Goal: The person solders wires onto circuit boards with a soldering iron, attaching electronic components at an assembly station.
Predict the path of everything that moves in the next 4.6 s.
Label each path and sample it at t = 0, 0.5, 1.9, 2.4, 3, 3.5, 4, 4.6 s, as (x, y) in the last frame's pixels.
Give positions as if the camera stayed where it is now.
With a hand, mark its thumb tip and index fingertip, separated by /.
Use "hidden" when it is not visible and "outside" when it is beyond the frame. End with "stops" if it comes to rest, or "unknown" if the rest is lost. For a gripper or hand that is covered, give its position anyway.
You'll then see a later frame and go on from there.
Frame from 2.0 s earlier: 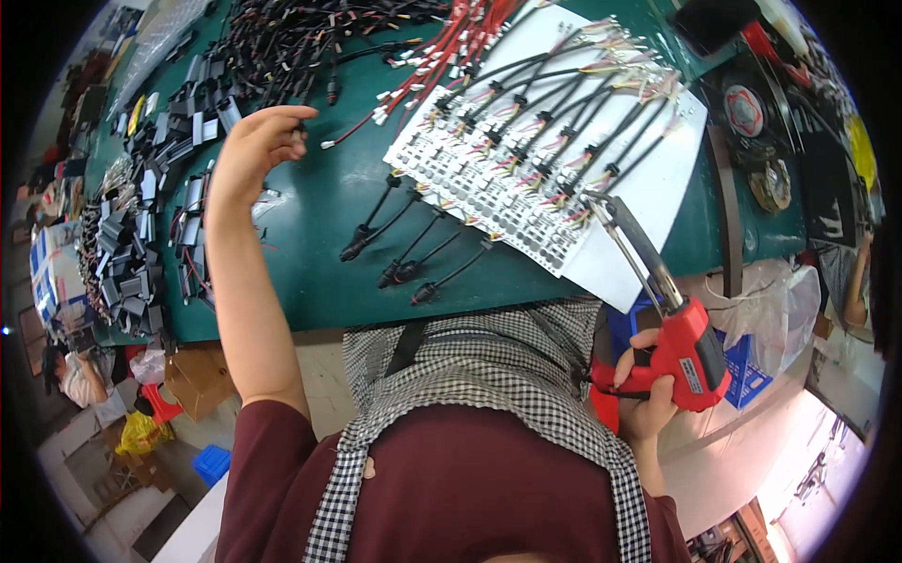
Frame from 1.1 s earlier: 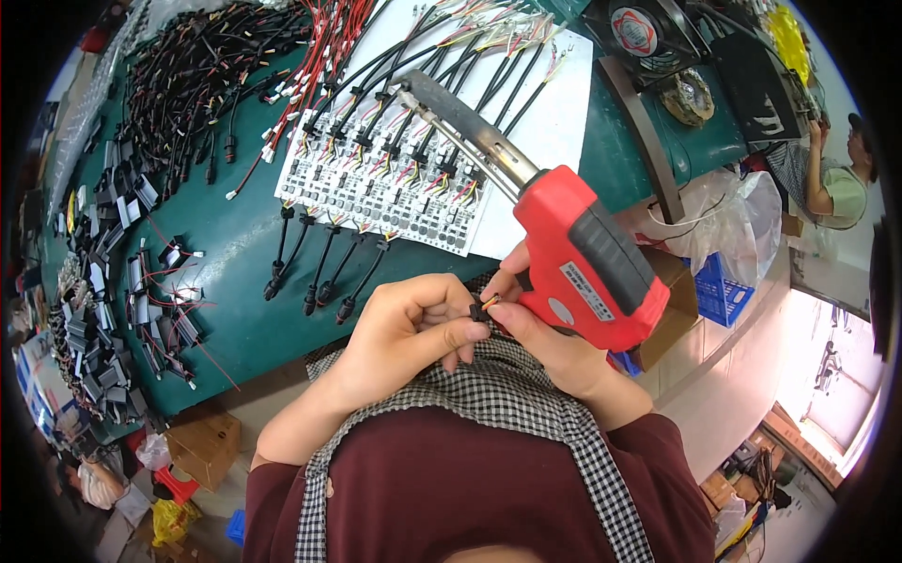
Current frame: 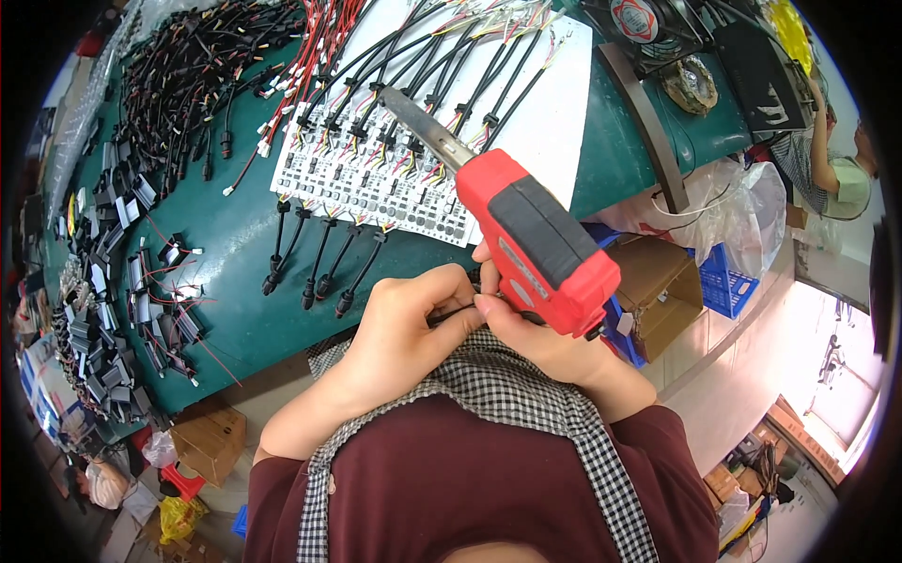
red soldering gun: (514, 218) (540, 211) (541, 206) (541, 204) (526, 196) (515, 220) (538, 194) (611, 298)
short black connector cable: (451, 311) (467, 297) (470, 290) (465, 289) (467, 292) (454, 308) (438, 299) (406, 249)
left hand: (478, 313)/(455, 314) (475, 308)/(449, 311) (478, 300)/(458, 290) (473, 304)/(447, 295) (468, 301)/(455, 299) (470, 308)/(458, 306) (461, 300)/(434, 281) (405, 255)/(395, 242)
right hand: (482, 313)/(496, 202) (495, 295)/(528, 175) (493, 288)/(499, 227) (490, 280)/(499, 226) (493, 278)/(492, 222) (495, 298)/(520, 177) (479, 274)/(485, 231) (592, 362)/(589, 260)

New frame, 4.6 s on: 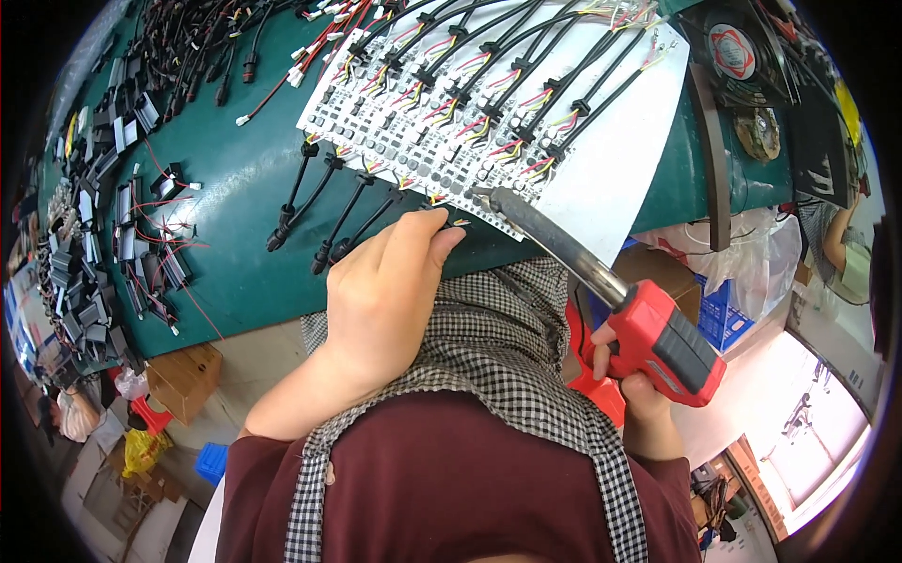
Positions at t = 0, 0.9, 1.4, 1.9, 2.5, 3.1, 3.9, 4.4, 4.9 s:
red soldering gun: (648, 327) (638, 326) (641, 329) (648, 324) (675, 243) (670, 254) (664, 268) (632, 333) (647, 332)
left hand: (446, 232)/(440, 215) (451, 232)/(438, 223) (452, 230)/(440, 221) (452, 231)/(440, 221) (448, 227)/(434, 221) (447, 233)/(438, 207) (429, 244)/(452, 218) stops
right hand: (617, 388)/(633, 280) (582, 365)/(612, 296) (600, 368)/(623, 290) (596, 367)/(625, 285) (677, 308)/(607, 231) unknown

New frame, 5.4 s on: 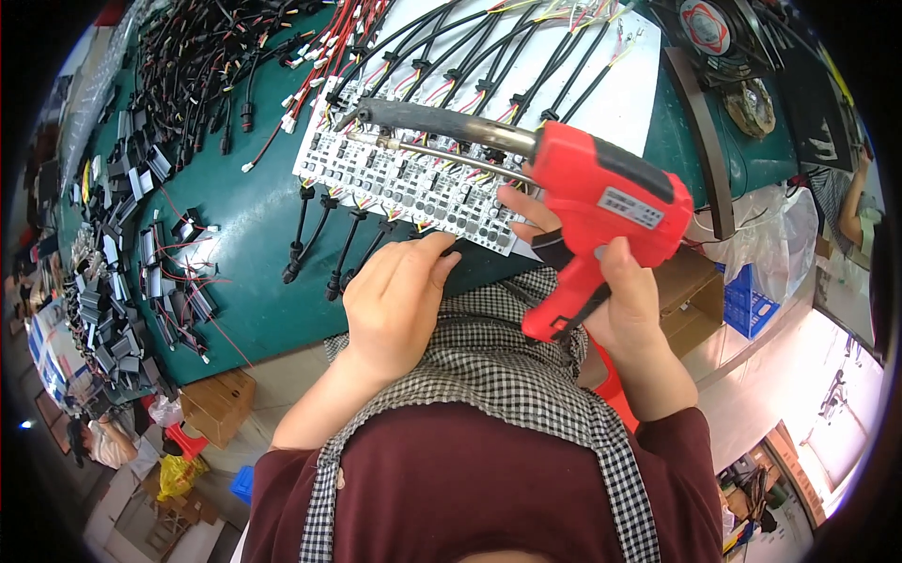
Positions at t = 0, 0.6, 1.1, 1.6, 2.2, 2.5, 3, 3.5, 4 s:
red soldering gun: (589, 186) (656, 297) (621, 354) (637, 354) (658, 324) (643, 165) (588, 121) (597, 133) (576, 149)
short black connector cable: (448, 251) hidden hidden hidden hidden hidden hidden hidden (426, 259)
left hand: (442, 261)/(449, 238) (425, 274)/(445, 240) (435, 277)/(453, 243) (433, 275)/(451, 241) (439, 269)/(458, 233) (465, 267)/(458, 256) (471, 212)/(461, 199) (470, 228)/(470, 206) (446, 246)/(439, 238)
right hand: (627, 240)/(550, 166) (643, 369)/(604, 274) (592, 406)/(596, 354) (598, 401)/(614, 315) (642, 391)/(612, 306) (671, 197)/(618, 155) (601, 139)/(550, 111) (615, 154)/(567, 115) (614, 167)/(529, 123)

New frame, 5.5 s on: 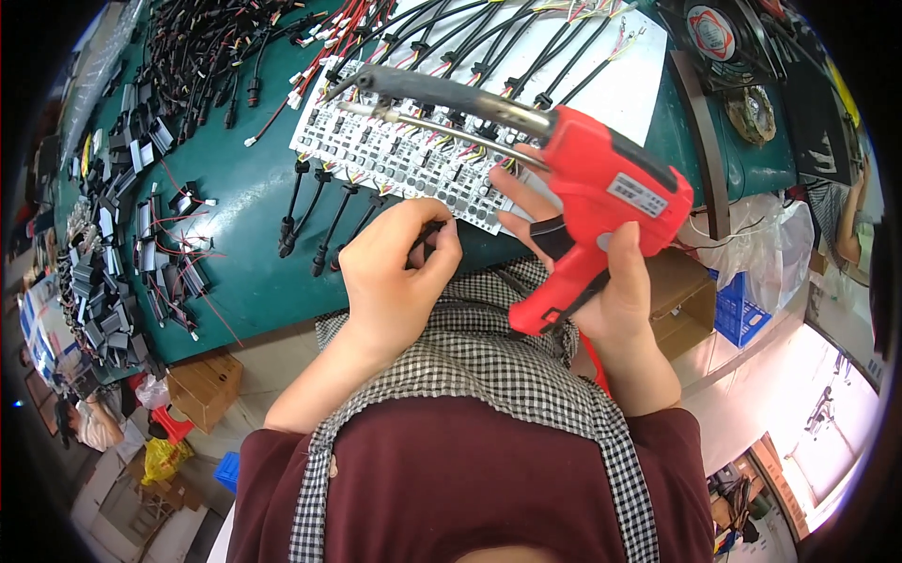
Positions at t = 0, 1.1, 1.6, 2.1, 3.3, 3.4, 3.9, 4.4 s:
red soldering gun: (595, 176) (610, 337) (616, 338) (677, 285) (692, 271) (697, 281) (702, 279) (686, 238)
short black connector cable: (424, 239) (435, 243) (438, 245) (449, 221) (387, 260) (387, 260) (387, 260) hidden
short black connector cable: hidden hidden hidden hidden hidden hidden (131, 72) (498, 251)
left hand: (445, 231)/(441, 217) (439, 231)/(440, 220) (439, 227)/(443, 219) (449, 228)/(448, 217) (456, 312)/(471, 297) (319, 177)/(334, 142) (111, 71)/(120, 62) (513, 268)/(548, 223)
right hand: (652, 221)/(545, 144) (578, 386)/(595, 299) (582, 388)/(595, 300) (686, 330)/(647, 263) (701, 302)/(669, 249) (703, 310)/(672, 257) (706, 308)/(670, 263) (603, 285)/(654, 214)

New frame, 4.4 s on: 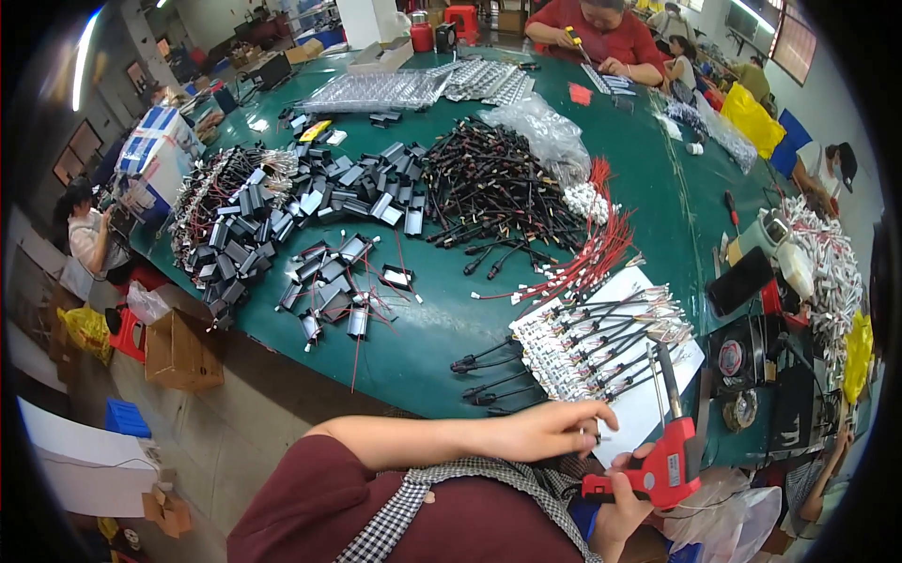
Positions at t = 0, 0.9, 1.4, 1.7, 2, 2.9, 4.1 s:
red soldering gun: (668, 459) (663, 426) (656, 410) (653, 404) (650, 404) (631, 402) (645, 421)
left hand: (592, 441)/(613, 430) (586, 434)/(594, 436) (583, 423)/(583, 424) (582, 427)/(584, 429) (581, 426)/(585, 429) (564, 432)/(577, 422) (580, 431)/(582, 415)
right hand: (618, 474)/(656, 447) (606, 439)/(635, 417) (600, 431)/(623, 408) (601, 429)/(622, 404) (599, 430)/(621, 405) (585, 438)/(635, 387) (585, 433)/(642, 399)

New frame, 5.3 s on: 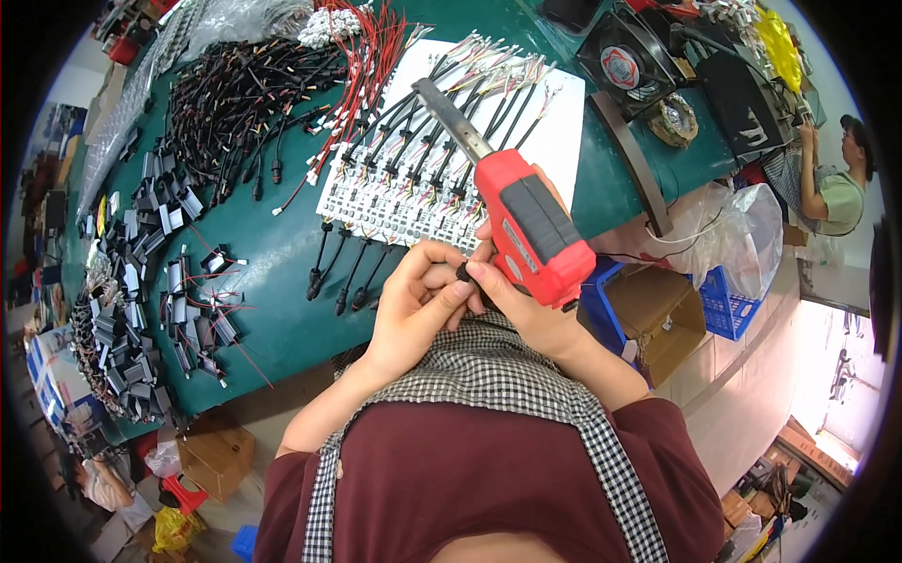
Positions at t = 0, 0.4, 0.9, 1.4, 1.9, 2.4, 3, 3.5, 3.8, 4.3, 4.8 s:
red soldering gun: (521, 208) (587, 253) (616, 314) (602, 318) (599, 328) (610, 330) (623, 321) (615, 320) (613, 326) (604, 337) (602, 333)
short black connector cable: (461, 273) (423, 290) (447, 275) (444, 279) (446, 279) (446, 278) (444, 277) (443, 277) (440, 277) (442, 276) hidden
left hand: (462, 282)/(458, 262) (437, 289)/(429, 275) (446, 279)/(440, 270) stops
right hand: (479, 275)/(510, 181) (535, 288)/(539, 249) (607, 353)/(585, 300) (587, 362)/(578, 302) (576, 367)/(579, 302) (584, 363)/(586, 314) (586, 358)/(586, 322) (602, 362)/(587, 300) (598, 364)/(590, 309) (578, 380)/(584, 312) (578, 378)/(585, 308)

